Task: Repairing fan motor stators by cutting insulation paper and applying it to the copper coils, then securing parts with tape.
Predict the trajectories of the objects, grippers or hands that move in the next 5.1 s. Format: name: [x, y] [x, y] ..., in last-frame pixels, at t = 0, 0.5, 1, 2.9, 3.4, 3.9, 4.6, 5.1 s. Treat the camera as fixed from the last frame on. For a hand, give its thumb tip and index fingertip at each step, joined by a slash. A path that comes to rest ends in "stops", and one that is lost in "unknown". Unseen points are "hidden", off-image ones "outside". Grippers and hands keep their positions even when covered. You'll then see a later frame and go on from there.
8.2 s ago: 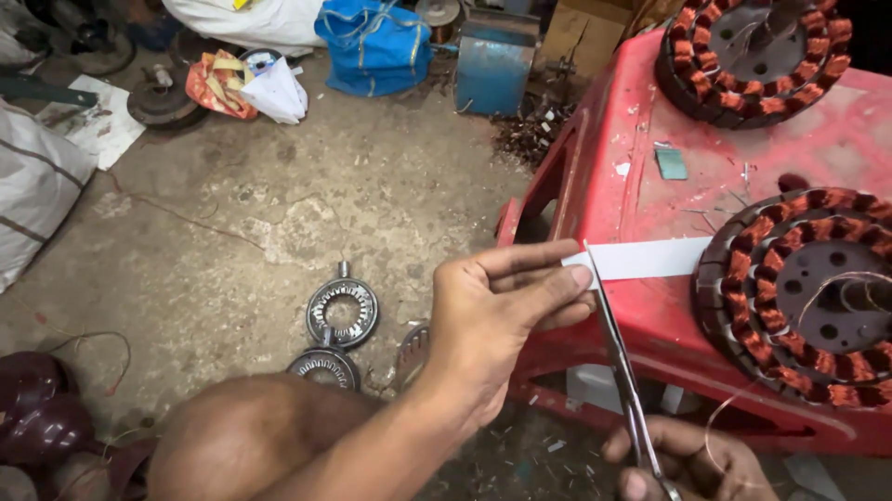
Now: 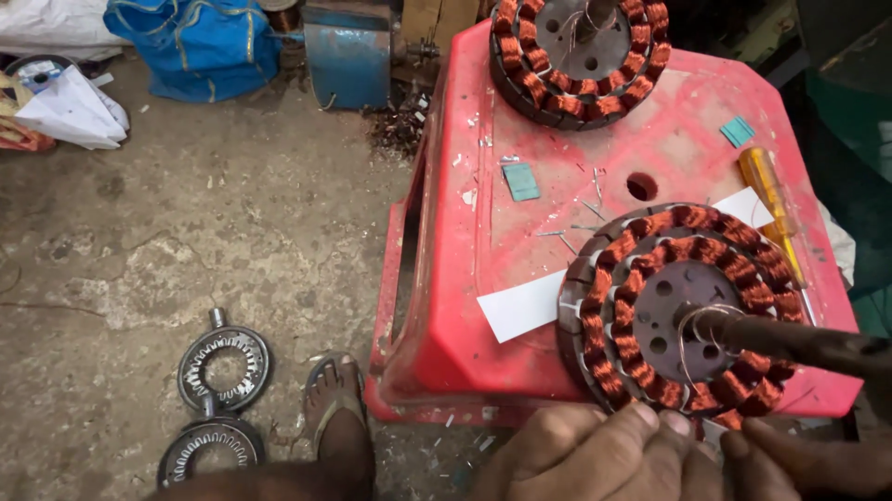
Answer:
white insulation paper strip: [537, 303] [537, 303] [537, 303] [537, 303] [537, 303] [686, 167] [864, 110] [864, 110]
large copper-wound stator with shaft: [683, 317] [679, 333] [677, 337] outside hidden hidden hidden hidden
copper-wound stator with shaft: [578, 49] [578, 49] [578, 49] [578, 49] [578, 49] [578, 49] outside [618, 87]
left hand: [646, 432]/[685, 447] [675, 431]/[684, 439] [689, 472]/[694, 486] unknown

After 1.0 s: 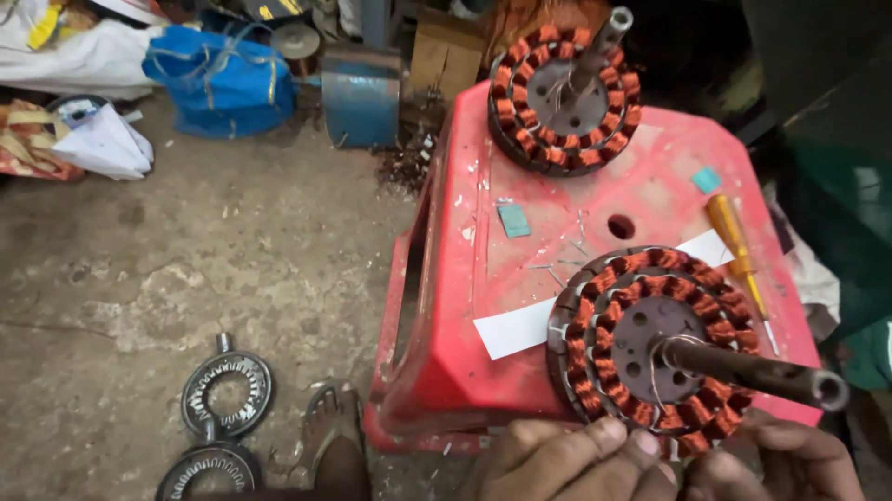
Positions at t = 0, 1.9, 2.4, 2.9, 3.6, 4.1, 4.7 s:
white insulation paper strip: [525, 327] [525, 327] [525, 327] [657, 198] [781, 158] stops
large copper-wound stator with shaft: [655, 348] outside hidden hidden hidden hidden hidden
copper-wound stator with shaft: [564, 100] [564, 100] [564, 100] [564, 100] outside [584, 142] [698, 182]
right hand: [720, 453]/[756, 436] outside unknown

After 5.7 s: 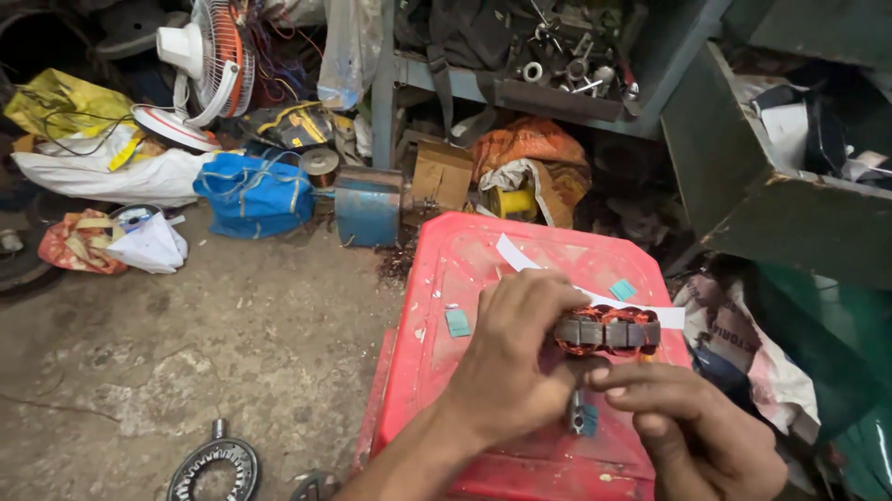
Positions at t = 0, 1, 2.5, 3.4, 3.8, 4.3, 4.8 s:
copper-wound stator with shaft: [596, 330] [577, 329] stops
left hand: [579, 359]/[578, 303] [664, 452]/[648, 444] [730, 321]/[775, 283] unknown
right hand: [644, 400]/[627, 390] [841, 398]/[788, 404] outside [622, 376]/[577, 376] [637, 410]/[621, 435] [647, 424]/[629, 408] [664, 418]/[636, 405]

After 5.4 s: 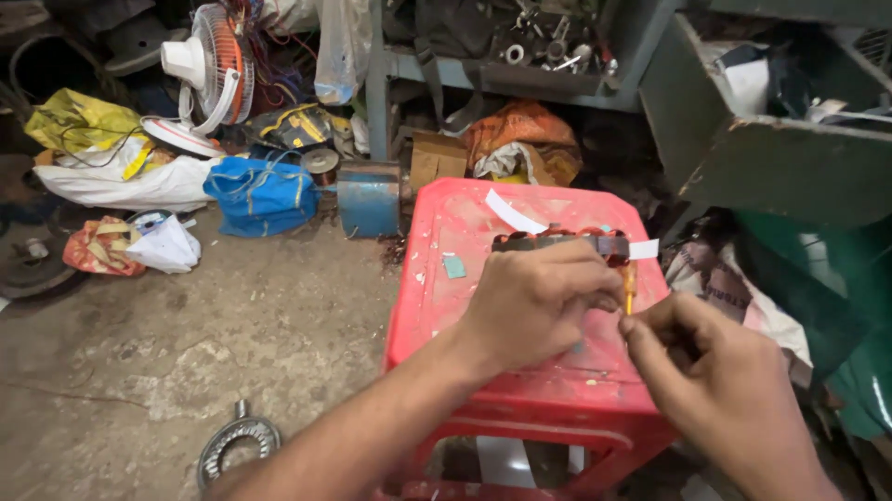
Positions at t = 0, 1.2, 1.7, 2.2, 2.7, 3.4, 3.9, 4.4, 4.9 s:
left hand: [599, 301]/[615, 294] [593, 306]/[615, 301] [596, 307]/[614, 298] [584, 303]/[611, 302] [583, 307]/[607, 303] [586, 312]/[608, 308] [581, 312]/[607, 312] [592, 312]/[609, 309] [590, 291]/[574, 213]
right hand: [624, 326]/[632, 336] [624, 340]/[633, 338] [628, 341]/[636, 334] [630, 335]/[639, 330] [630, 340]/[633, 330] [631, 346]/[639, 342] [625, 354]/[629, 349] [632, 344]/[645, 345] [608, 362]/[609, 352]

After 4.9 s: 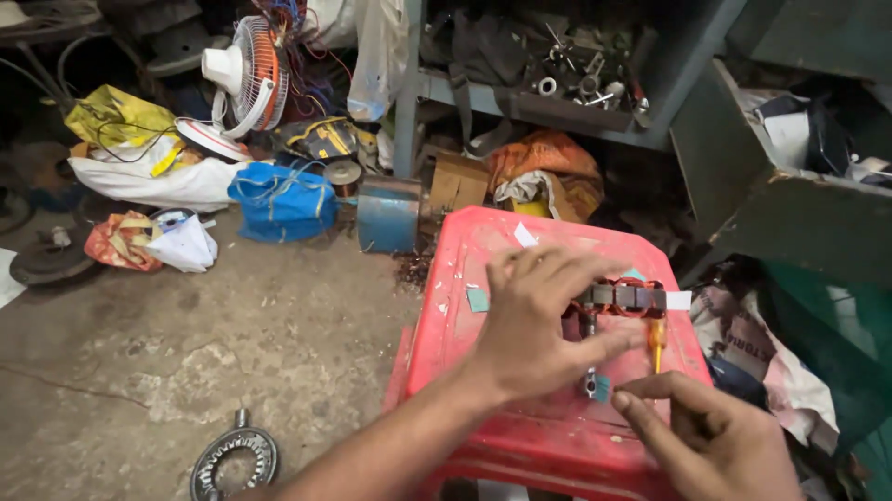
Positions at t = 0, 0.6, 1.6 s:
copper-wound stator with shaft: [599, 296] [590, 297] [572, 296]
left hand: [631, 338]/[620, 258] [627, 327]/[626, 267] [611, 329]/[605, 265]
right hand: [634, 407]/[635, 395] [675, 260]/[688, 243] [685, 265]/[694, 258]

